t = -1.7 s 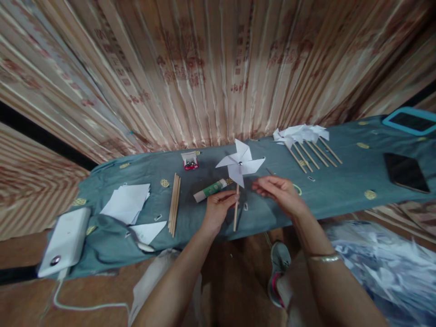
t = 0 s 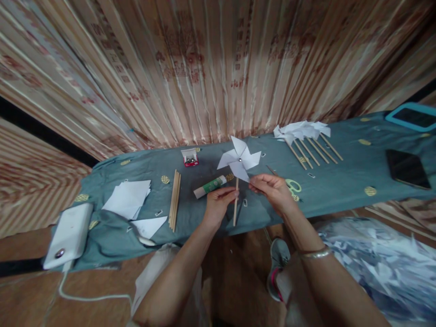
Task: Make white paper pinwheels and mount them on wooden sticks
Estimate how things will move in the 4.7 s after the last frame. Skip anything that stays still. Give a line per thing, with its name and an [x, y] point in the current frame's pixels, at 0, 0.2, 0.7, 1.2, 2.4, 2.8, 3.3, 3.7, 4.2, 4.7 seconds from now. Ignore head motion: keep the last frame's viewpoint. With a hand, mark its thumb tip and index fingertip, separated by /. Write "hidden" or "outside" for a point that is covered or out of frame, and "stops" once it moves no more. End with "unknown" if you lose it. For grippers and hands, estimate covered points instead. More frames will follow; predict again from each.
white paper pinwheel on a wooden stick: [240, 164] [241, 164] [243, 167] [242, 166] [253, 174] [251, 172] [246, 170] [243, 168] [243, 168] [247, 171]
left hand: [241, 191]/[238, 189] [242, 191]/[239, 189] [244, 194]/[241, 192] [243, 194]/[240, 191] [251, 202]/[249, 201] [248, 201]/[246, 199] [245, 199]/[243, 197] [243, 196]/[240, 194] [243, 196]/[240, 194] [244, 200]/[242, 198]
right hand: [250, 180]/[250, 183] [246, 184]/[246, 186] [271, 167]/[270, 165] [263, 171]/[261, 172] [290, 156]/[270, 158] [282, 161]/[268, 162] [266, 169]/[263, 169] [261, 174]/[259, 175] [248, 187]/[246, 188] [273, 167]/[271, 164]

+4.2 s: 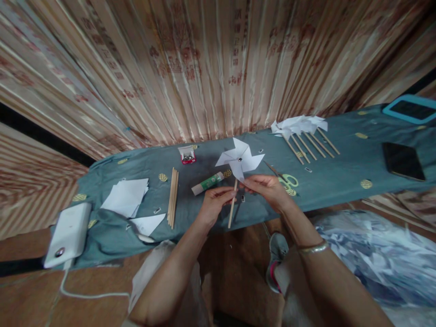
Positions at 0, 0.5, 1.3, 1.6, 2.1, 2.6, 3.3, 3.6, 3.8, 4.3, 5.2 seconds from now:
white paper pinwheel on a wooden stick: [239, 163] [244, 167] [234, 164] [231, 164] [231, 165] [230, 163] [234, 169] [228, 166] [225, 166] [222, 164] [200, 152]
left hand: [239, 192]/[237, 189] [241, 195]/[239, 193] [237, 192]/[235, 190] [236, 192]/[233, 189] [237, 192]/[234, 189] [235, 192]/[233, 189] [236, 197]/[233, 195] [234, 194]/[230, 192] [232, 193]/[229, 191] [233, 193]/[230, 190] [228, 184]/[227, 182]
right hand: [244, 182]/[243, 183] [269, 162]/[267, 160] [255, 170]/[256, 171] [250, 174]/[250, 176] [241, 181]/[242, 184] [240, 181]/[241, 186] [259, 164]/[261, 166] [254, 169]/[256, 170] [250, 172]/[252, 174] [242, 177]/[244, 179] [224, 203]/[229, 203]

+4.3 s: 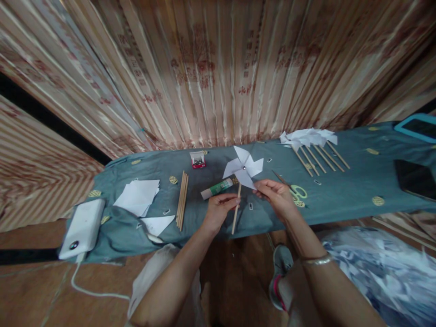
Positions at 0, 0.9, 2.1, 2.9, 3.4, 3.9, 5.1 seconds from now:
white paper pinwheel on a wooden stick: [243, 172] [233, 163] [288, 142] stops
left hand: [243, 199]/[239, 196] [239, 190]/[237, 188] [239, 192]/[238, 191] [240, 198]/[239, 196] unknown
right hand: [254, 185]/[254, 187] [235, 208]/[239, 209] [297, 165]/[300, 168] [294, 164]/[299, 166] [234, 200]/[236, 190] stops

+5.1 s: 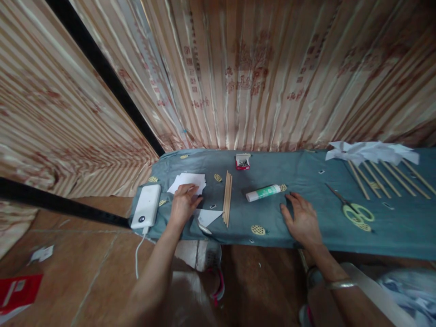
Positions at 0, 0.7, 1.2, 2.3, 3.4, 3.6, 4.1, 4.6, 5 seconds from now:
white paper square: [188, 183] [187, 188] [189, 188] [312, 220] [299, 211] [298, 209] stops
left hand: [199, 195]/[199, 189] [193, 198]/[195, 199] [195, 194]/[196, 199] [292, 228]/[299, 229] [293, 223]/[291, 223] [294, 224]/[293, 212] [301, 245]/[306, 226] stops
right hand: [283, 205]/[286, 196] [283, 205]/[286, 196] [283, 205]/[286, 196] [342, 215]/[336, 203] [307, 208]/[305, 209] [303, 205]/[300, 206] [300, 205]/[299, 207] stops

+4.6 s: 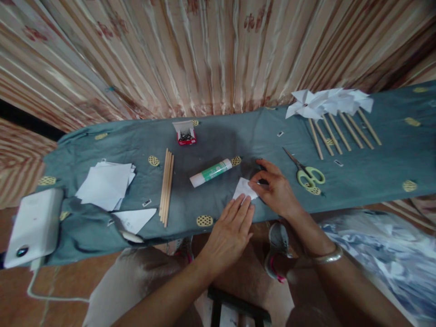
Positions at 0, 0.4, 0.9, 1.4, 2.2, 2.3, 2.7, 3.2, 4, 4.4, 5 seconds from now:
white paper square: [245, 191] [244, 191] [249, 191] [251, 193] [251, 191] [251, 191] [263, 174] [258, 193] [257, 203] [250, 199] [250, 195]
left hand: [250, 230]/[254, 208] [251, 230]/[253, 208] [249, 229]/[252, 208] [232, 238]/[238, 218] [237, 225]/[241, 212] [235, 225]/[240, 213] [233, 213]/[241, 193] [248, 207]/[260, 193] [253, 218]/[255, 213] [241, 207]/[242, 198] [252, 230]/[258, 209]
right hand: [251, 182]/[251, 184] [251, 182]/[250, 182] [263, 189]/[270, 169] [278, 185]/[277, 172] [265, 189]/[263, 183] [264, 189]/[263, 189] [275, 185]/[275, 187] [272, 207]/[260, 203] [275, 214]/[266, 208] [265, 202]/[262, 204] [261, 197]/[265, 203]

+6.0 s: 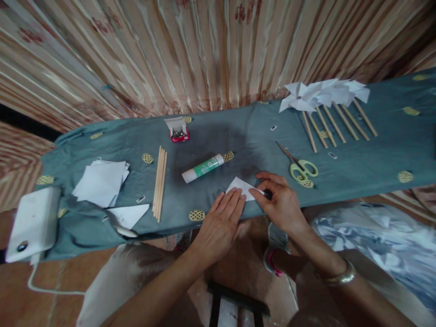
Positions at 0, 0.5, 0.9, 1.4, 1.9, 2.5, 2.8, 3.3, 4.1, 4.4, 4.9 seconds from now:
white paper square: [240, 189] [241, 189] [241, 189] [241, 193] [241, 192] [240, 199] [236, 200] [222, 185] [201, 153] [202, 151] [219, 156]
green-handled scissors: [297, 163] [297, 163] [297, 163] [297, 163] [297, 163] [297, 163] [297, 163] [295, 163] [255, 186] [251, 202] [253, 203]
left hand: [243, 222]/[246, 198] [245, 224]/[245, 198] [245, 225]/[245, 198] [220, 228]/[224, 206] [218, 226]/[218, 207] [233, 205]/[228, 215] [228, 203]/[221, 210] [211, 187]/[206, 197] [191, 159]/[190, 169] [194, 156]/[194, 165] [211, 160]/[208, 169]
right hand: [252, 188]/[256, 195] [249, 197]/[255, 193] [248, 198]/[255, 193] [267, 195]/[265, 191] [259, 198]/[258, 191] [263, 200]/[260, 201] [279, 190]/[271, 179] [299, 172]/[300, 165] [260, 197]/[253, 185] [259, 218]/[245, 197] [255, 217]/[242, 199]

